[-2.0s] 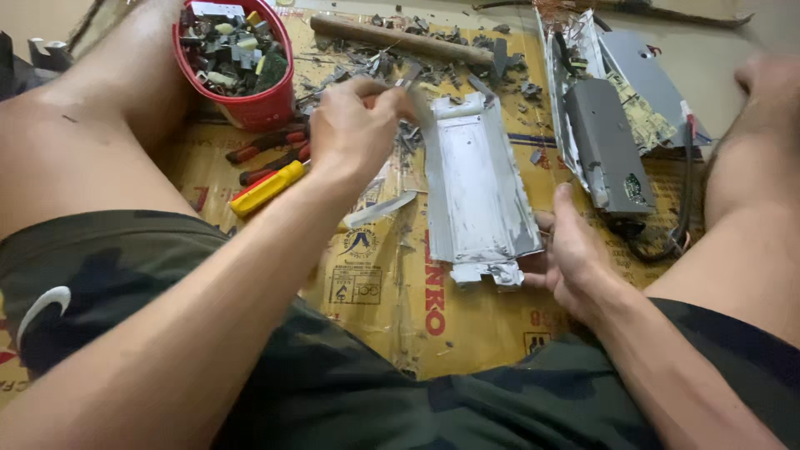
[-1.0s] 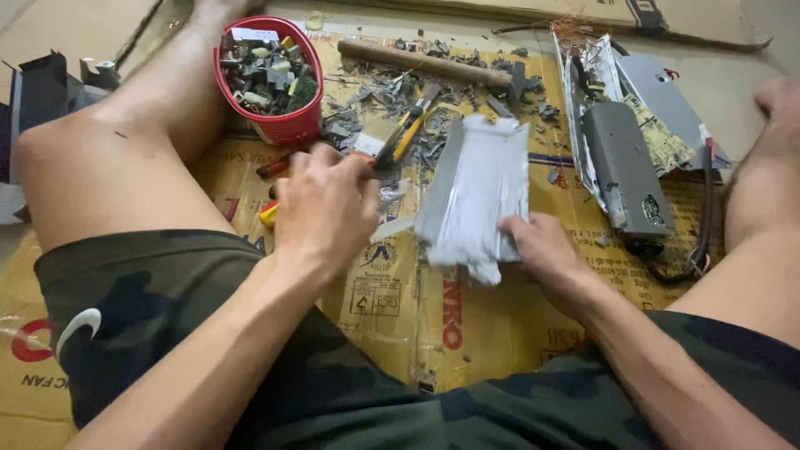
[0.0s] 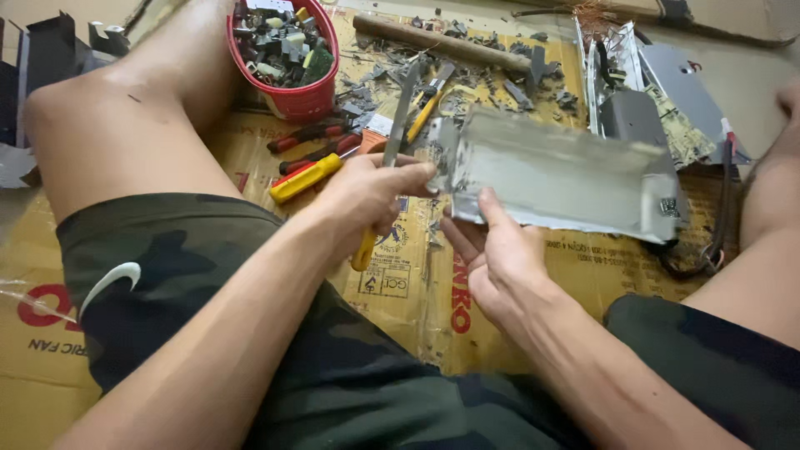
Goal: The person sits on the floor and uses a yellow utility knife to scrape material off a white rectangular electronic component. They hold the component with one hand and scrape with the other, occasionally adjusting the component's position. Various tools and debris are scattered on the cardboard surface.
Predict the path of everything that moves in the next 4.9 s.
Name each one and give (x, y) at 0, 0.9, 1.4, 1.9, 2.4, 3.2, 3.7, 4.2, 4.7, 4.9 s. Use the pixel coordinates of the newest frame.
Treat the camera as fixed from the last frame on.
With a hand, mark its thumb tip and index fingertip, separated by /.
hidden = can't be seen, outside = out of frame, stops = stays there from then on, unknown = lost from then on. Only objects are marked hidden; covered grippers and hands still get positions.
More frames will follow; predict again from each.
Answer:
white rectangular metal casing: (556, 175) (525, 231) (539, 219) (544, 230) stops
yellow-handled knife: (386, 172) (384, 172) (381, 189) (355, 176) (349, 205) (339, 217) (336, 216) (335, 216) (349, 224) (345, 220)
left hand: (431, 172)/(424, 169) (389, 144)/(398, 171) (399, 180)/(407, 177) (417, 171)/(405, 181) (406, 185)/(407, 189) (395, 200)/(399, 209) (389, 204)/(390, 201) (384, 209)/(386, 205) (402, 215)/(404, 218) (400, 210)/(401, 212)
right hand: (483, 186)/(484, 207) (413, 225)/(444, 168) (464, 212)/(497, 208) (447, 253)/(485, 181) (444, 253)/(485, 183) (443, 254)/(485, 182) (446, 252)/(485, 183) stops

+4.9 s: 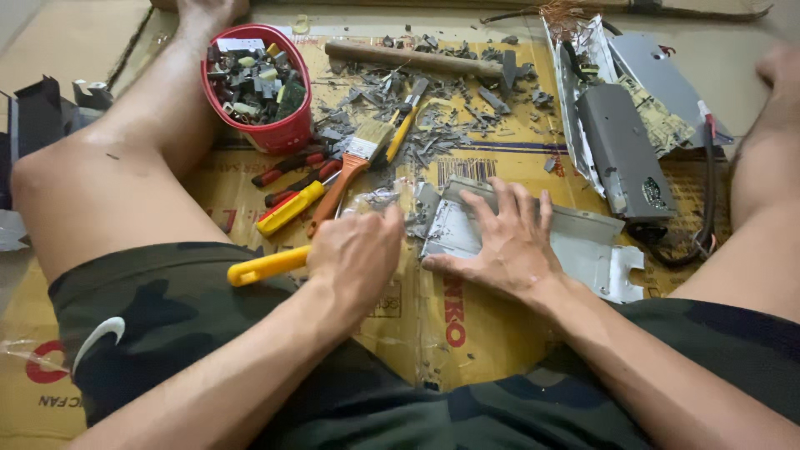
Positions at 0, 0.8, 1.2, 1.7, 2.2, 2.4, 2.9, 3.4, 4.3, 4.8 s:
yellow-handled knife: (325, 251) (321, 242) (317, 239) (315, 220) (312, 218) (315, 217) (319, 219) (328, 233) (321, 221) (320, 214)
left hand: (381, 234)/(383, 235) (377, 220)/(377, 206) (372, 224)/(380, 225) (374, 215)/(374, 225) (375, 217)/(376, 220) (380, 213)/(376, 220) (389, 206)/(383, 218) (394, 219)/(390, 229) (386, 218)/(381, 228) (380, 225)/(377, 235)
right hand: (430, 264)/(463, 198) (429, 266)/(463, 198) (430, 267)/(463, 199) (431, 266)/(463, 200) (431, 266)/(462, 202) (431, 267)/(462, 203) (434, 267)/(460, 203) (430, 275)/(454, 207) (434, 278)/(452, 209) (431, 282)/(448, 214)

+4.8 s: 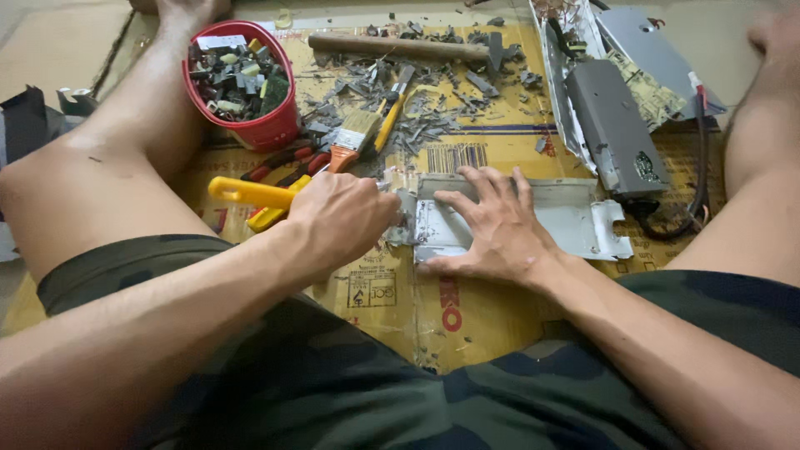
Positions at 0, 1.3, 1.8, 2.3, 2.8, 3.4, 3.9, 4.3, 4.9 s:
yellow-handled knife: (308, 205) (324, 191) (313, 212) (312, 258) (308, 244) (292, 235) (324, 224) (317, 210) (351, 203)
left hand: (369, 213)/(367, 224) (381, 212)/(361, 225) (380, 224)/(365, 237) (385, 234)/(375, 255) (400, 235)/(381, 246) (371, 212)/(361, 232) (390, 220)/(384, 236) (383, 218)/(374, 234) (398, 224)/(382, 224)

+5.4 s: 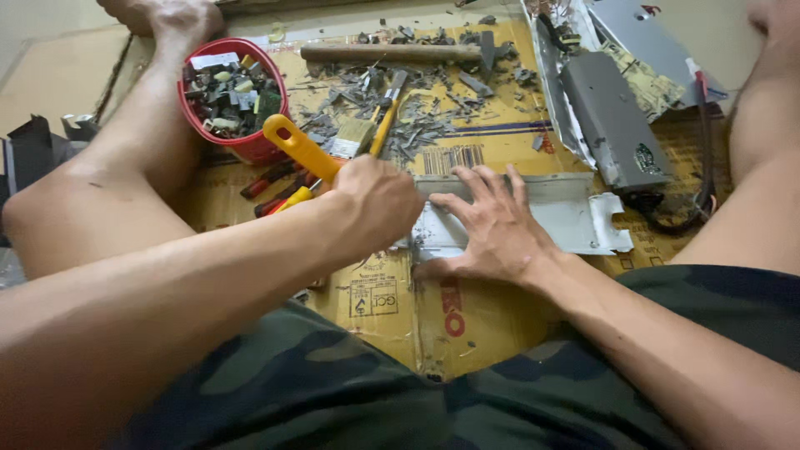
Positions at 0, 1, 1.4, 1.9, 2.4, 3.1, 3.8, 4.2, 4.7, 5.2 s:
yellow-handled knife: (340, 175) (332, 245) (316, 220) (332, 231) (330, 247) (331, 257) (331, 253) (324, 258) (327, 266) (305, 253)
left hand: (394, 212)/(383, 216) (389, 223)/(385, 236) (381, 218)/(381, 232) (395, 209)/(391, 228) (390, 219)/(385, 236) (388, 223)/(388, 238) (391, 222)/(388, 237) (387, 226)/(386, 245) (393, 238)/(386, 254) (366, 225)/(368, 237)
right hand: (419, 269)/(433, 202) (424, 266)/(433, 199) (424, 268)/(433, 200) (432, 266)/(432, 199) (430, 263)/(434, 199) (425, 267)/(437, 199) (429, 265)/(433, 199) (425, 265)/(433, 198) (419, 258)/(400, 222) (409, 260)/(437, 196)

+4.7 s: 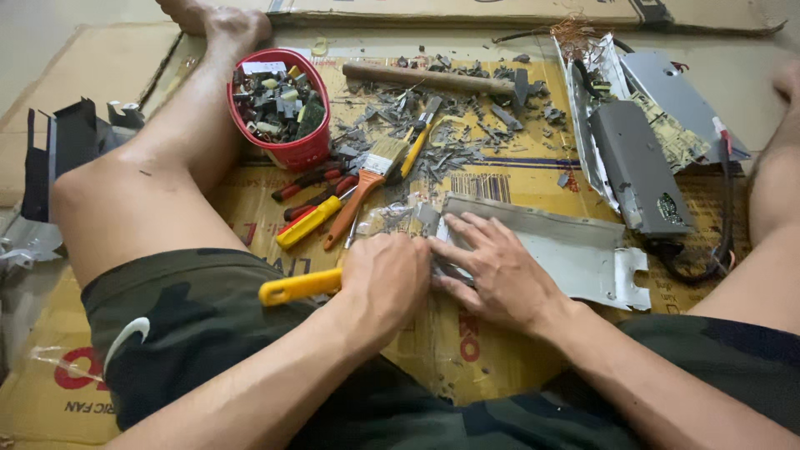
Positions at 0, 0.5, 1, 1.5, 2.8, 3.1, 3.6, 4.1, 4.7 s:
yellow-handled knife: (350, 278) (330, 262) (331, 267) (336, 272) stops
left hand: (417, 258)/(408, 272) (393, 242)/(392, 253) (391, 240)/(389, 247) (398, 250)/(397, 258) (395, 240)/(394, 257) (395, 241)/(394, 256) (401, 246)/(394, 261) (412, 249)/(399, 263) (402, 247)/(397, 259)
right hand: (440, 280)/(425, 242) (431, 281)/(463, 221) (429, 280)/(461, 222) (431, 278)/(461, 223) (433, 279)/(462, 224) (415, 285)/(402, 221) (418, 274)/(416, 225) (425, 277)/(427, 235) (428, 267)/(416, 231)

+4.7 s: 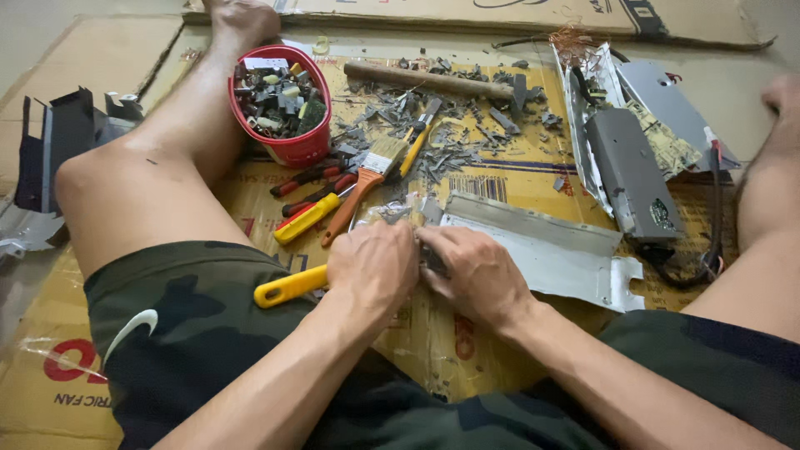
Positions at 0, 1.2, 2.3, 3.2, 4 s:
white rectangular metal casing: (528, 252) (529, 255) (517, 241) (479, 191) (482, 185)
yellow-handled knife: (339, 270) (345, 275) (334, 266) (333, 270) (413, 212)
left hand: (402, 244)/(397, 256) (409, 250)/(404, 260) (409, 226)/(402, 240) (417, 236)/(406, 253) (476, 245)/(472, 245)
right hand: (427, 265)/(416, 230) (424, 273)/(439, 223) (431, 267)/(412, 261) (506, 255)/(524, 245) (508, 264)/(529, 264)

